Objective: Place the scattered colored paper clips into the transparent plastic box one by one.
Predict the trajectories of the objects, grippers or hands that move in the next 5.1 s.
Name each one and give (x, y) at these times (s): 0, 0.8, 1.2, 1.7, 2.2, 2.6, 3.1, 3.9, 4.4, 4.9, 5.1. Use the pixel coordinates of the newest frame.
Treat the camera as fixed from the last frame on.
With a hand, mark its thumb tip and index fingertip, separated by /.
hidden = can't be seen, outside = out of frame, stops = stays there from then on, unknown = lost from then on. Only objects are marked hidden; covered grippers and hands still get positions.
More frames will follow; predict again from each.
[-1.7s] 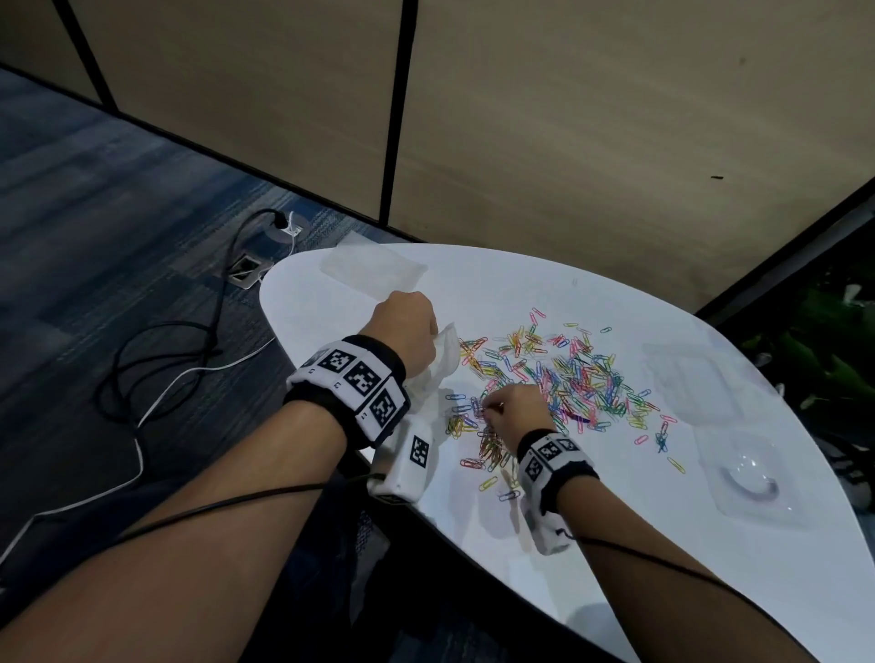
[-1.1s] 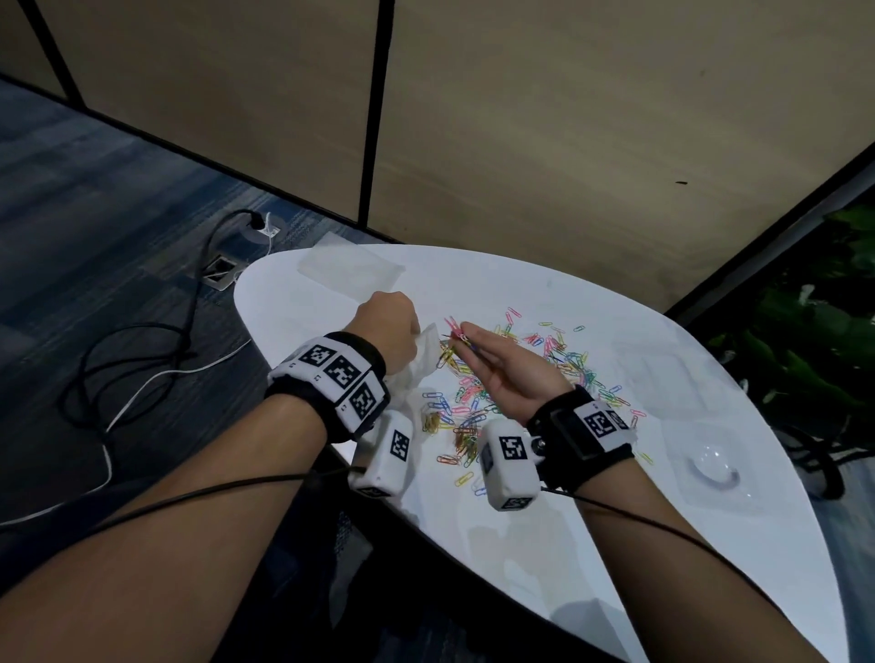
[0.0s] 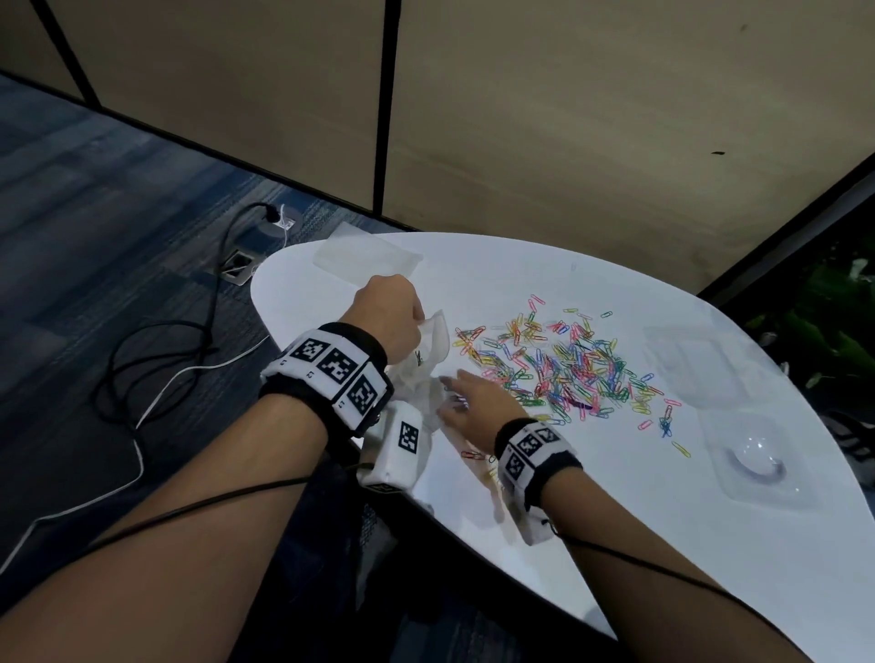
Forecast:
small clear plastic bag: (424, 353) (426, 355) (416, 376) (419, 385) (431, 361) (439, 364) (439, 362) (432, 382) (444, 364) stops
left hand: (401, 321)/(422, 325) (408, 326)/(427, 326) (418, 331)/(434, 335) (420, 334)/(438, 337) (409, 329)/(419, 347) (422, 331)/(441, 333) stops
right hand: (441, 405)/(443, 378) (490, 362)/(491, 355) (433, 360)/(433, 350) (438, 353)/(426, 362) (427, 464)/(420, 442) (510, 466)/(475, 438) (502, 401)/(501, 400) (451, 371)/(431, 357) (448, 453)/(468, 406) (504, 444)/(489, 444) (513, 414)/(508, 407)

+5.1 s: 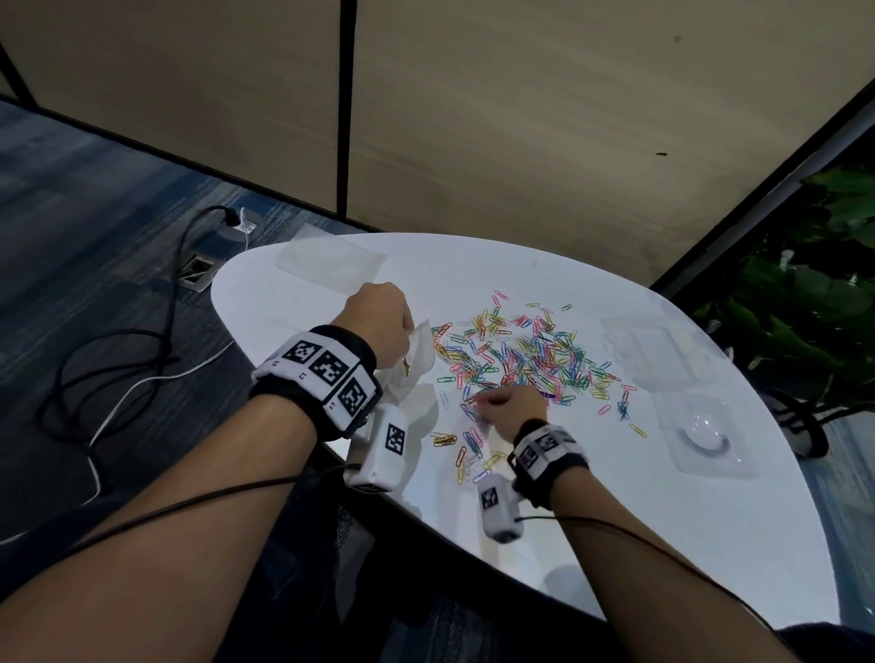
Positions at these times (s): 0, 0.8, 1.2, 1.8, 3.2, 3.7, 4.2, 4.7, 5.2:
small clear plastic bag: (412, 360) (411, 357) (415, 360) (414, 360) (419, 359) (420, 361) (421, 361) (426, 360) (408, 377)
right hand: (480, 406)/(476, 399) (457, 354)/(449, 343) (437, 457)/(502, 417) (474, 403)/(472, 407) (467, 382)/(454, 367) (477, 440)/(468, 400) (508, 392)/(500, 395) (501, 324)/(496, 318) (423, 350)/(412, 362)

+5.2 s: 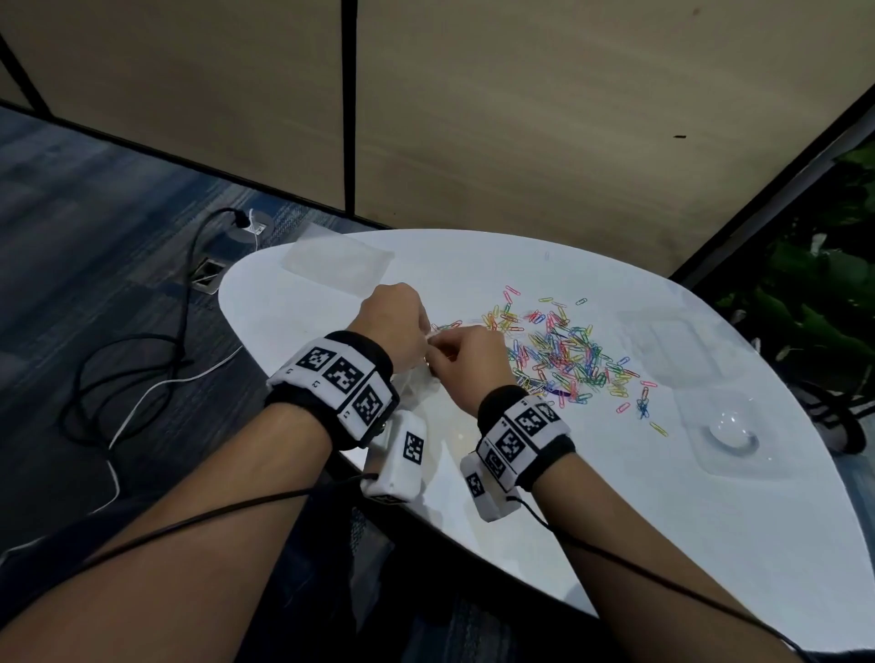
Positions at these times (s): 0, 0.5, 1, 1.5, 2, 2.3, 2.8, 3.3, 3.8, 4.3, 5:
small clear plastic bag: (416, 380) (432, 361) (430, 359) (428, 360) (412, 373) (399, 368) (383, 347) (402, 349) (417, 359) (408, 371) (400, 346)
left hand: (413, 336)/(429, 338) (412, 331)/(425, 329) (410, 331)/(426, 329) (407, 331)/(426, 334) (403, 330)/(423, 332) (390, 325)/(409, 324) (358, 313)/(381, 314) (377, 322)/(398, 322) (400, 325)/(417, 328) (401, 326)/(415, 324) (374, 315)/(395, 315)
right hand: (431, 351)/(419, 364) (522, 453)/(554, 406) (507, 387)/(512, 372) (531, 348)/(525, 353) (425, 357)/(423, 353) (433, 339)/(409, 331) (437, 356)/(431, 330) (484, 341)/(478, 339) (439, 323)/(432, 320) (426, 341)/(412, 336) (455, 375)/(453, 350)

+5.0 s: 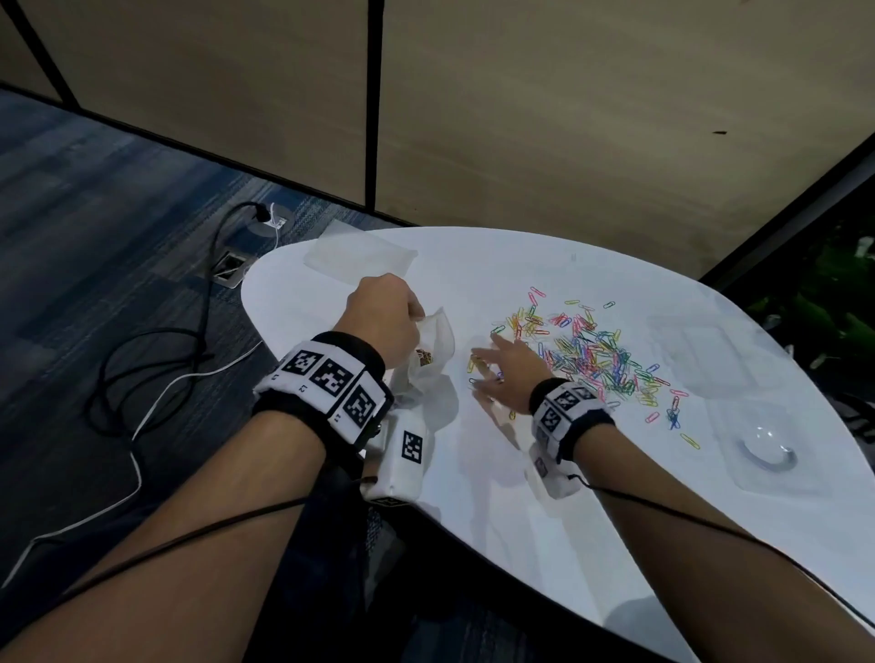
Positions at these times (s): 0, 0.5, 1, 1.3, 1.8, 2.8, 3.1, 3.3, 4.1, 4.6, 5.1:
small clear plastic bag: (427, 350) (434, 356) (441, 365) (437, 375) (443, 355) (461, 355) (460, 355) (446, 371) (455, 358) (462, 360) (476, 360)
bunch of colored paper clips: hidden (506, 366) (463, 332) (456, 339) hidden hidden hidden hidden hidden hidden hidden
bunch of colored paper clips: hidden hidden hidden hidden hidden (553, 371) (507, 335) (456, 349) hidden hidden hidden
left hand: (401, 318)/(422, 318) (411, 322)/(433, 323) (430, 329)/(447, 329) (434, 330)/(449, 330) (418, 325)/(439, 326) (436, 330)/(456, 332) (436, 328)/(455, 331) (442, 334)/(456, 331) (433, 330)/(448, 329) (440, 331)/(456, 330) (457, 332)/(473, 333)
right hand: (478, 379)/(476, 353) (512, 364)/(513, 374) (463, 335)/(462, 327) (455, 347)/(443, 341) (509, 327)/(485, 322) (552, 375)/(550, 374) (515, 339)/(509, 332) (468, 359)/(453, 348) (516, 392)/(558, 366) (546, 367)/(536, 368) (539, 332)/(529, 323)

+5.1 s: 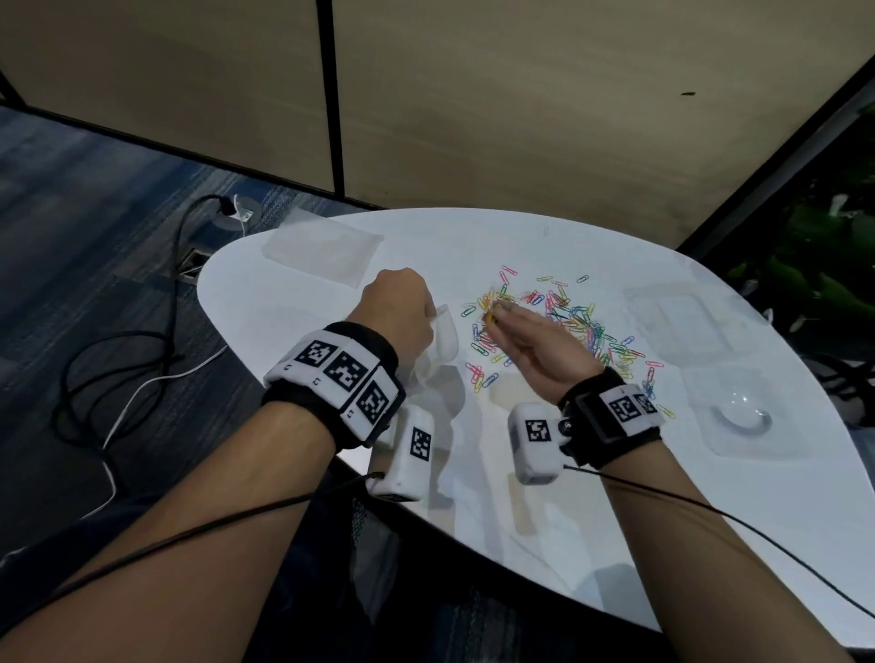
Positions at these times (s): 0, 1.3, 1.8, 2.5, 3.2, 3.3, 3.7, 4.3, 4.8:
small clear plastic bag: (436, 344) (425, 342) (450, 343) (425, 368) (442, 346) (445, 346) (464, 353) (519, 388) (509, 364)
left hand: (414, 316)/(432, 317) (405, 312)/(427, 314) (424, 315)/(445, 317) (424, 314)/(446, 322) (420, 312)/(439, 312) (424, 312)/(443, 313) (452, 319)/(457, 324) (529, 328)/(534, 336) (496, 313)/(500, 321)
right hand: (501, 311)/(492, 303) (536, 347)/(530, 353) (505, 302)/(507, 293) (447, 339)/(439, 356) (543, 391)/(522, 354) (540, 380)/(530, 364) (564, 354)/(559, 347) (549, 354)/(542, 345) (541, 333)/(534, 328)

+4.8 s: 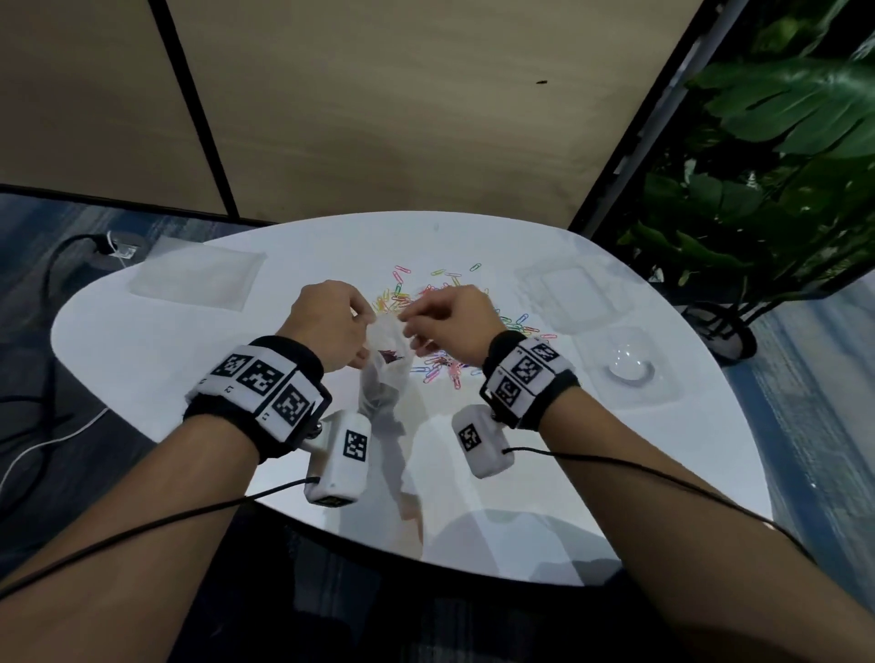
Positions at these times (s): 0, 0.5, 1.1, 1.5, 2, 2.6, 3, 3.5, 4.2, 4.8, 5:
small clear plastic bag: (386, 362) (312, 372) (332, 365) (357, 357) (416, 390) (435, 359) (424, 357) (425, 359) (423, 377) (395, 357) (389, 357)
left hand: (363, 315)/(370, 322) (289, 341)/(305, 341) (308, 336)/(323, 337) (335, 331)/(349, 333) (413, 331)/(426, 339) (418, 317)/(429, 321) (403, 323)/(415, 321) (405, 329)/(417, 323) (415, 320)/(428, 324) (367, 318)/(384, 317) (361, 319)/(377, 319)
right hand: (414, 326)/(406, 323) (414, 369)/(471, 334) (441, 340)/(443, 348) (455, 318)/(453, 320) (431, 353)/(420, 354) (527, 367)/(553, 342) (470, 363)/(487, 335) (505, 337)/(504, 338) (436, 347)/(421, 350) (502, 380)/(524, 341) (470, 356)/(487, 325)

